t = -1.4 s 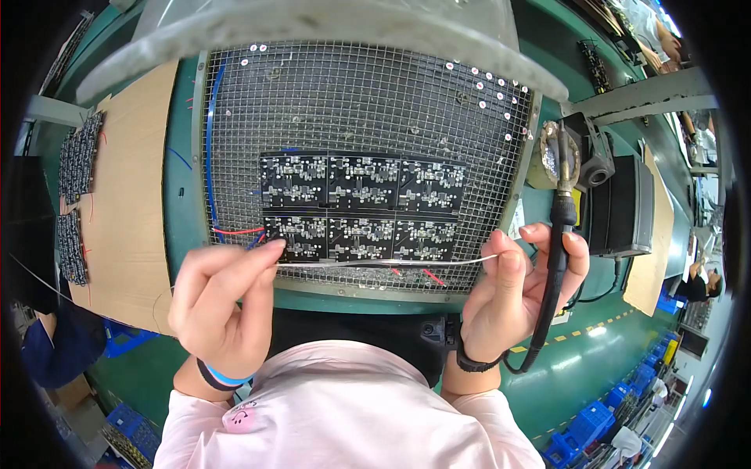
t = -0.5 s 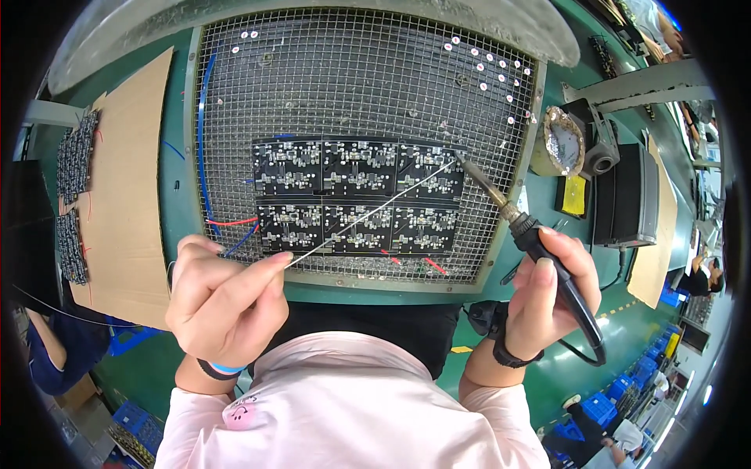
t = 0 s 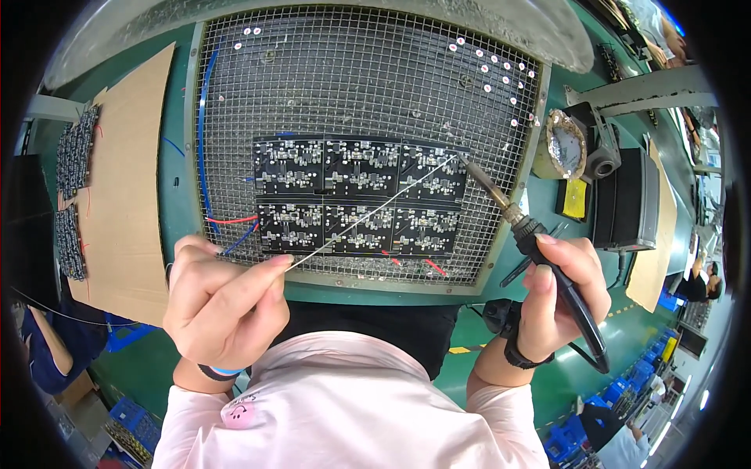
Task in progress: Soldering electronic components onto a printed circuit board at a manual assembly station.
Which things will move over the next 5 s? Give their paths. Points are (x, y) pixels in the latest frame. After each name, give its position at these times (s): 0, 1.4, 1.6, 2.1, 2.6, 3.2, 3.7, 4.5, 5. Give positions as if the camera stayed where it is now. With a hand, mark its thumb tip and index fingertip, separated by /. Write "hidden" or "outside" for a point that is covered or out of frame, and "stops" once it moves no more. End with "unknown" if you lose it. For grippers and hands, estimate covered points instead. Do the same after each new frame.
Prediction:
black-handled soldering iron: (535, 244) (540, 250) (539, 247) (539, 248) (535, 259) (518, 247) (518, 248) (489, 252) (452, 253)
silver solder wire: (366, 216) (345, 209) (370, 221) (354, 213) (347, 213) (350, 214) (344, 214) (303, 212) (287, 218)
left hand: (271, 272)/(280, 257) (250, 270)/(260, 254) (266, 275)/(278, 261) (260, 267)/(269, 253) (250, 269)/(260, 255) (258, 268)/(268, 253) (254, 269)/(261, 255) (220, 272)/(226, 258) (208, 277)/(210, 263)
right hand: (531, 266)/(542, 236) (547, 273)/(557, 239) (541, 267)/(554, 234) (543, 270)/(554, 239) (560, 282)/(556, 249) (523, 268)/(533, 246) (531, 271)/(536, 249) (518, 288)/(512, 244) (480, 294)/(479, 243)

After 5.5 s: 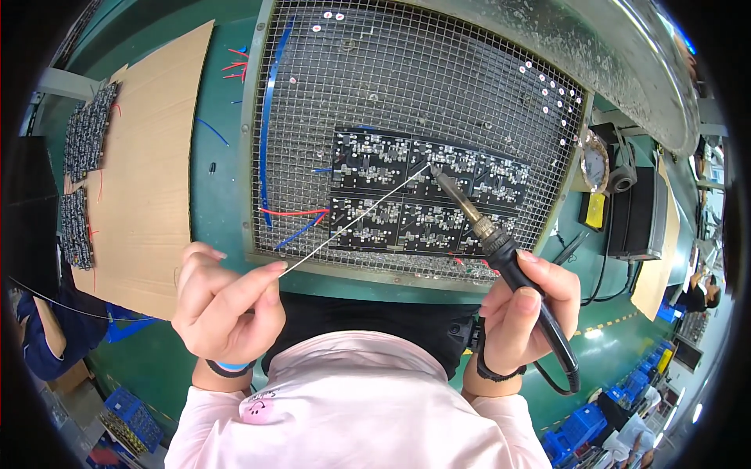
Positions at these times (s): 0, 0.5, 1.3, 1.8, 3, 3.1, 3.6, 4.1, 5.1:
black-handled soldering iron: (506, 259) (491, 265) (512, 267) (485, 253) (434, 254) (435, 255) (425, 251) (413, 261) (418, 245)
silver solder wire: (356, 219) (339, 212) (311, 200) (298, 205) (304, 219) (302, 217) (291, 217) (292, 216) (305, 200)
left hand: (264, 277)/(275, 262) (254, 271)/(259, 257) (236, 262)/(238, 247) (227, 268)/(229, 256) (238, 275)/(239, 261) (237, 275)/(238, 261) (231, 274)/(232, 260) (232, 273)/(233, 259) (248, 259)/(247, 244)
right hand: (525, 293)/(525, 255) (501, 309)/(511, 262) (515, 308)/(529, 272) (483, 288)/(507, 254) (434, 286)/(436, 264) (433, 288)/(435, 266) (432, 295)/(463, 246) (409, 314)/(445, 255) (418, 307)/(455, 251)

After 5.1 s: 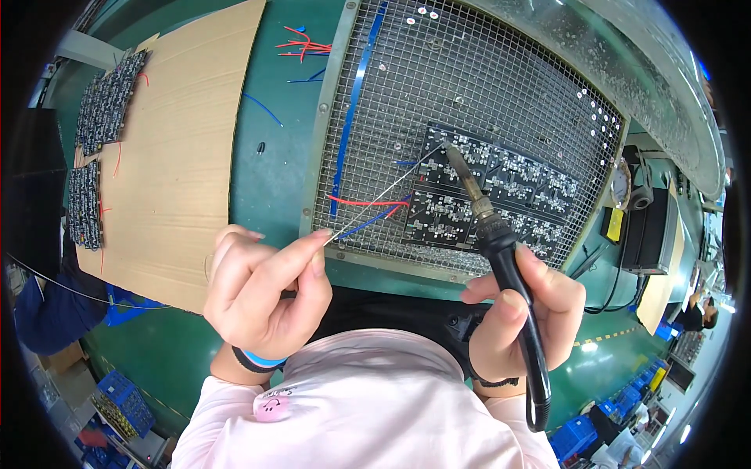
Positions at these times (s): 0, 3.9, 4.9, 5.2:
black-handled soldering iron: (499, 246) (583, 289) (585, 297) (587, 298)
silver solder wire: (383, 193) hidden (95, 170) (107, 139)
right hand: (505, 303)/(524, 254) (605, 319)/(597, 289) stops

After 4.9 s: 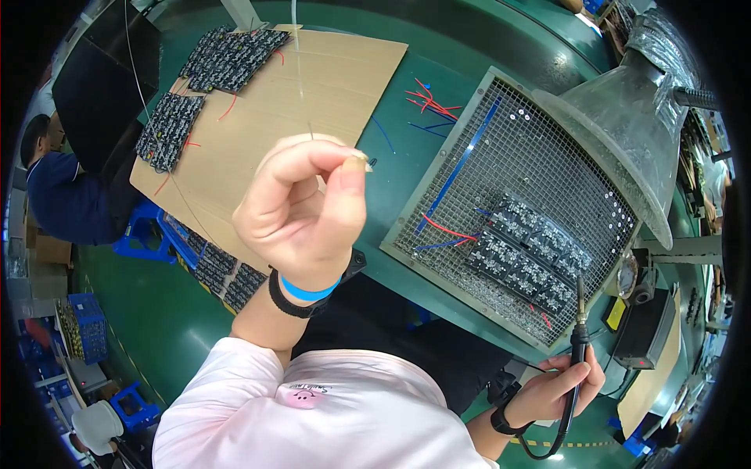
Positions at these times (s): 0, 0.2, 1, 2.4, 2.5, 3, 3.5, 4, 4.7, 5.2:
silver solder wire: (303, 94) (324, 82) (338, 71) (417, 112) (421, 108) (412, 133) (386, 150) (385, 147) (384, 142) (389, 135)
left hand: (351, 164)/(339, 148) (367, 169)/(355, 157) (352, 147)/(359, 136) (429, 171)/(428, 147) (431, 173)/(425, 148) (431, 202)/(433, 188) (431, 201)/(421, 201) (430, 178)/(425, 183) (429, 187)/(422, 187) (427, 190)/(423, 187)
right hand: (588, 365)/(587, 348) (589, 367)/(588, 350) (590, 372)/(590, 354) (589, 380)/(591, 363) (588, 380)/(589, 363) (590, 377)/(591, 359) (590, 373)/(589, 355) (592, 378)/(593, 358) (591, 376)/(591, 358) (588, 373)/(586, 356)

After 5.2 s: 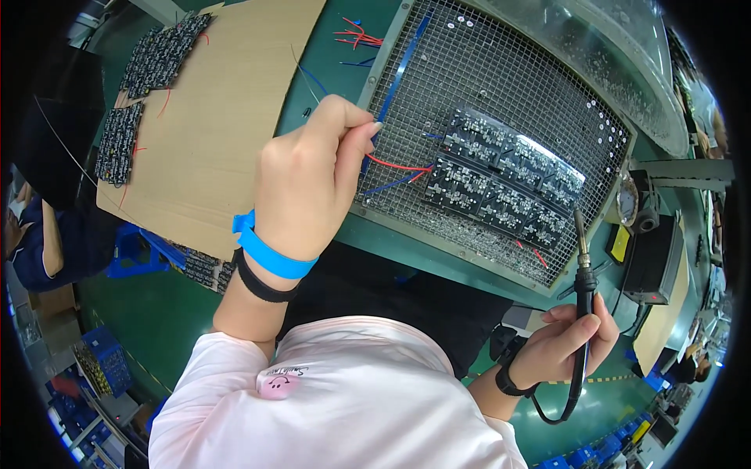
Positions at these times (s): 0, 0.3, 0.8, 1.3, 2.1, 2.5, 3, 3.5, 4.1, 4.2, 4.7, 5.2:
black-handled soldering iron: (584, 293) (583, 291) (582, 294) (583, 292) (583, 293) (585, 295) (585, 290) (596, 259) stops
silver solder wire: (303, 75) (315, 81) (313, 79) (317, 88) (302, 76) (226, 101) (246, 112) (261, 99) (287, 122) (232, 108) (203, 141) (386, 155)
left hand: (362, 125)/(357, 123) (376, 137)/(360, 135) (375, 138)/(364, 131) (364, 139)/(366, 128) (370, 155)/(357, 145) (375, 223)/(339, 209) (345, 183)/(325, 173) (346, 168)/(334, 147) (371, 205)/(351, 189) (377, 232)/(346, 227) (385, 258)/(356, 250) (395, 253)/(388, 250)
right hand: (598, 319)/(594, 297) (594, 320)/(594, 298) (592, 320)/(594, 300) (594, 320)/(591, 298) (594, 319)/(594, 299) (595, 321)/(594, 299) (594, 308)/(597, 289) (609, 277)/(597, 270) (605, 284)/(601, 257) stops

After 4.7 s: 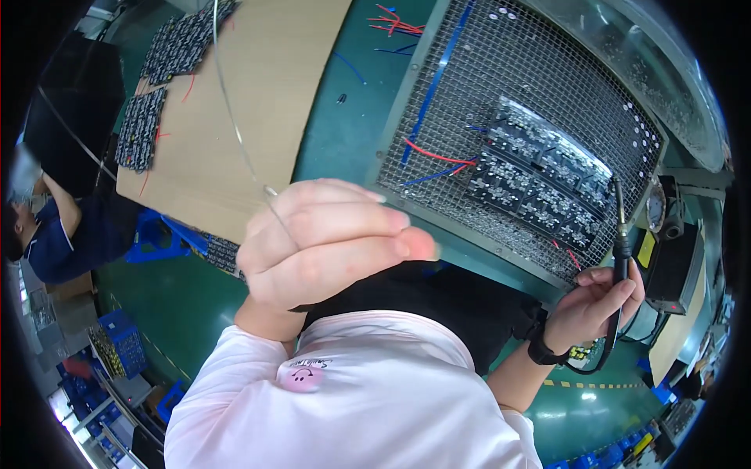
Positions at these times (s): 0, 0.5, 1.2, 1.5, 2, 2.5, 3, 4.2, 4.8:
black-handled soldering iron: (622, 258) (619, 259) (619, 260) (619, 260) (589, 273) (538, 248) (525, 247) (554, 266) (577, 284)
silver solder wire: (232, 121) (426, 143) (373, 111) (372, 107) (430, 190) (432, 191) (427, 188) (232, 266) (433, 423)
left hand: (423, 249)/(398, 240) (433, 245)/(426, 240) (378, 213)/(380, 164) (344, 211)/(365, 179) (376, 257)/(397, 255) (373, 256)/(392, 255) (378, 248)/(399, 235) (319, 273)/(336, 294) (349, 326)/(368, 333)

